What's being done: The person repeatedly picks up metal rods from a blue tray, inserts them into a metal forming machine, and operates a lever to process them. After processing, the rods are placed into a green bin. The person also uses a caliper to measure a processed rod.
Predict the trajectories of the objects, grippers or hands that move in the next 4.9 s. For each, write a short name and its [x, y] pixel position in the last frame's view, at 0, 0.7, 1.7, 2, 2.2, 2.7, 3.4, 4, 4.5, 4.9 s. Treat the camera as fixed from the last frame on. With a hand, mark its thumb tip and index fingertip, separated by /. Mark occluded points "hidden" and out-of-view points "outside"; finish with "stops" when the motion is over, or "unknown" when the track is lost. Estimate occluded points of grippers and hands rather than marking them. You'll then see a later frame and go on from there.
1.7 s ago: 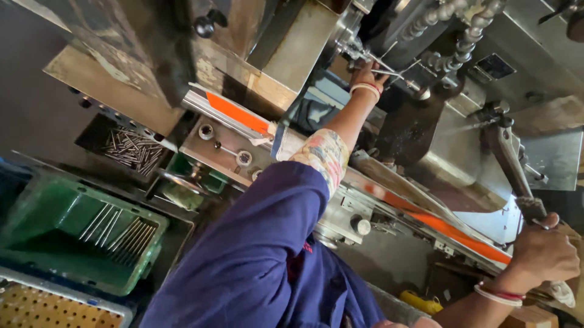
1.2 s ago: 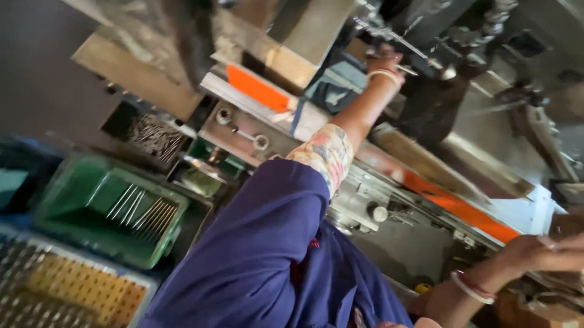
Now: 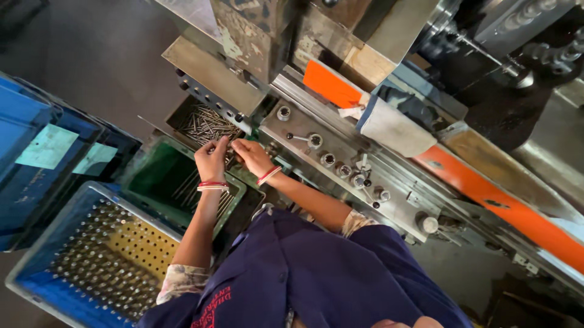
steel rod: [228, 146] [211, 157] [201, 193] hidden hidden hidden hidden hidden hidden hidden
steel rod: hidden hidden hidden hidden hidden [162, 194] [191, 201] [188, 215] [185, 238] [174, 245]
small metal clamp collar: [224, 143] [195, 153] hidden hidden hidden hidden [166, 177] [183, 196] [190, 203] [182, 206]
small hex key: hidden hidden hidden [215, 176] [215, 173] hidden hidden [200, 178] [194, 177] [183, 216]
left hand: [223, 137]/[225, 148] [208, 141]/[209, 149] [135, 218]/[134, 223] [136, 205]/[141, 204] [134, 197]/[134, 206] [134, 197]/[156, 201] [161, 179]/[163, 174] [185, 184]/[196, 191] [184, 189]/[193, 205] [178, 193]/[186, 205]
right hand: [232, 136]/[229, 148] [217, 149]/[218, 157] [205, 188]/[199, 185] [211, 180]/[206, 174] [213, 178]/[209, 172] [178, 194]/[186, 192] [194, 214]/[196, 204] [206, 207]/[199, 203] [199, 214]/[192, 209] [191, 222]/[197, 219]

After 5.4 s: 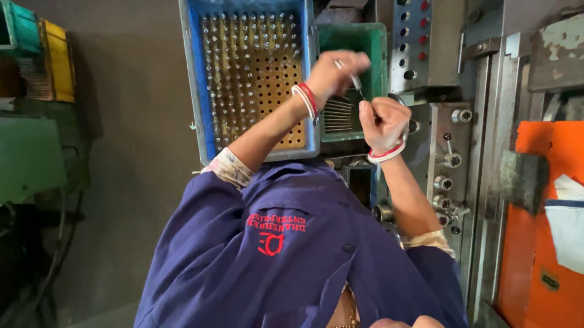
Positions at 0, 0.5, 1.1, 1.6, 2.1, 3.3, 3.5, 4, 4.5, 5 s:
steel rod: [321, 102] [247, 137] [241, 156] [239, 159] [239, 160] [246, 159] [247, 160] [247, 160] [244, 165] [243, 167]
small metal clamp collar: [341, 67] [281, 105] [225, 139] [222, 141] [222, 142] [231, 141] [232, 141] [232, 143] [229, 147] [227, 149]
left hand: [358, 59]/[346, 74] [230, 99]/[228, 97] [217, 127]/[214, 125] [215, 128]/[211, 125] [216, 129]/[213, 126] [224, 125]/[222, 123] [226, 126]/[224, 124] [225, 128]/[222, 125] [223, 133]/[220, 129] [222, 136]/[219, 132]
right hand: [364, 101]/[378, 122] [330, 83]/[329, 83] [328, 87]/[325, 86] [327, 78]/[324, 80] [318, 72]/[314, 73] [337, 107]/[339, 110] [337, 116]/[340, 117] [342, 106]/[344, 104] [343, 83]/[344, 78] [311, 70]/[307, 69]

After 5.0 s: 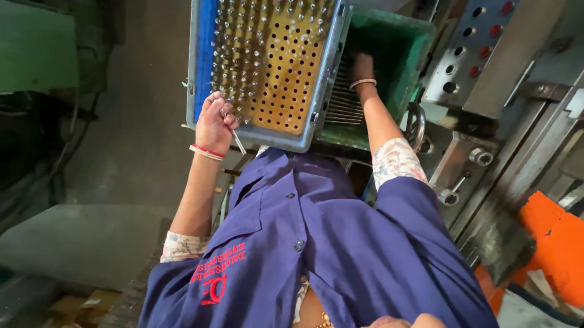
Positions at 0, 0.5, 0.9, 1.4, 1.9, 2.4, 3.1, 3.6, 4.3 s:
steel rod: [235, 136] [234, 131] [235, 129] [239, 132] [233, 145] [234, 143] [286, 27] [296, 56] [312, 100]
steel rod: hidden hidden hidden hidden hidden hidden hidden [350, 89] [327, 110]
small metal clamp collar: [224, 113] [223, 107] [227, 103] [231, 108] [223, 122] [221, 108] hidden hidden [348, 74]
left hand: [221, 98]/[220, 92] [222, 92]/[221, 87] [228, 88]/[226, 83] [233, 91]/[231, 86] [221, 108]/[219, 104] [228, 106]/[224, 99] [328, 14]/[327, 20] [344, 72]/[338, 72] [345, 60]/[347, 63]
right hand: [343, 48]/[340, 45] [340, 53]/[338, 53] [359, 74]/[356, 71] [367, 94]/[370, 90] [370, 75]/[377, 74] [351, 50]/[351, 43] [397, 120]/[398, 119] [359, 106]/[358, 98] [334, 119]/[337, 120]

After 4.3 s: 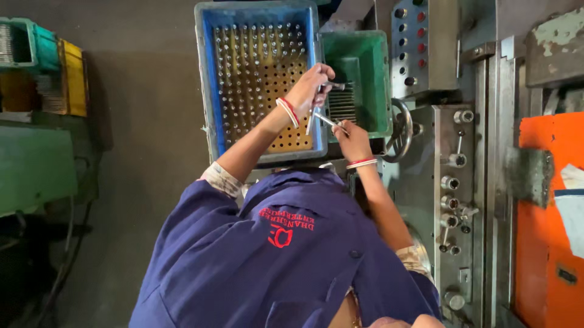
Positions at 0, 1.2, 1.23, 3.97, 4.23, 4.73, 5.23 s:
steel rod: [311, 117] [323, 108] [323, 107] outside outside outside outside
steel rod: [327, 120] [323, 130] [321, 129] hidden hidden [300, 116] [300, 116]
small metal clamp collar: [334, 86] [339, 81] [340, 83] hidden hidden hidden outside
left hand: [328, 76]/[330, 78] [333, 76]/[336, 78] [335, 78]/[338, 79] outside outside outside outside
right hand: [336, 124]/[338, 126] [337, 135]/[341, 130] [340, 134]/[344, 131] outside outside outside outside

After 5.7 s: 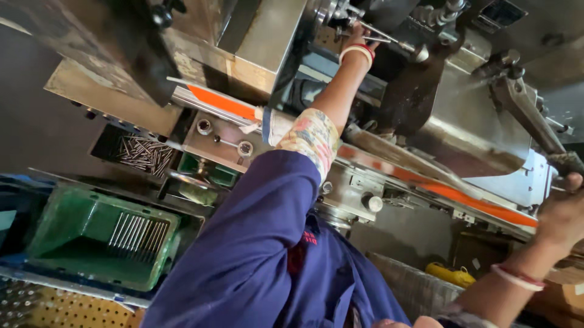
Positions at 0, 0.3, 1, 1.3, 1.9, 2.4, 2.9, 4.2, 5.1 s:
steel rod: [376, 39] [384, 56] hidden hidden [148, 233] [111, 240] [101, 211] [91, 209] [91, 209]
steel rod: [106, 300] [106, 300] [106, 300] [106, 300] [106, 300] [106, 300] [121, 268] [127, 258] hidden
small metal clamp collar: hidden hidden hidden [84, 200] [101, 206] [28, 288] hidden [115, 206] [139, 235]
small hex key: hidden hidden hidden hidden hidden hidden [92, 205] hidden [156, 215]
left hand: [354, 1]/[362, 4] [382, 12]/[385, 5] [84, 161]/[98, 172] [87, 180]/[103, 188] [83, 197]/[97, 205] [19, 274]/[44, 270] [139, 263]/[142, 264] [110, 208]/[117, 201] [149, 226]/[159, 230]
right hand: [561, 192]/[568, 189] [450, 226]/[464, 218] [189, 165]/[197, 162] [128, 175]/[138, 187] [95, 213]/[109, 214] [117, 244]/[111, 240] [105, 214]/[90, 211] [169, 249]/[164, 237] [166, 254]/[158, 251]

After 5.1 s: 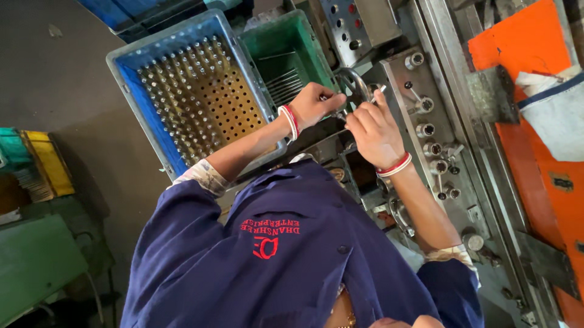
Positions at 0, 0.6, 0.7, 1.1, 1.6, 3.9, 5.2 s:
steel rod: hidden hidden hidden hidden [306, 127] hidden outside
small metal clamp collar: [326, 98] [334, 117] [335, 117] [362, 103] hidden hidden hidden
small hex key: [380, 91] [340, 138] [341, 138] [364, 129] hidden hidden outside
left hand: [344, 98]/[336, 108] [350, 119]/[339, 124] [352, 119]/[342, 124] [375, 112]/[368, 113] [327, 95]/[327, 98] outside outside
right hand: [348, 126]/[350, 118] [336, 144]/[357, 154] [337, 143]/[356, 154] [361, 132]/[373, 150] [390, 187]/[392, 205] outside outside

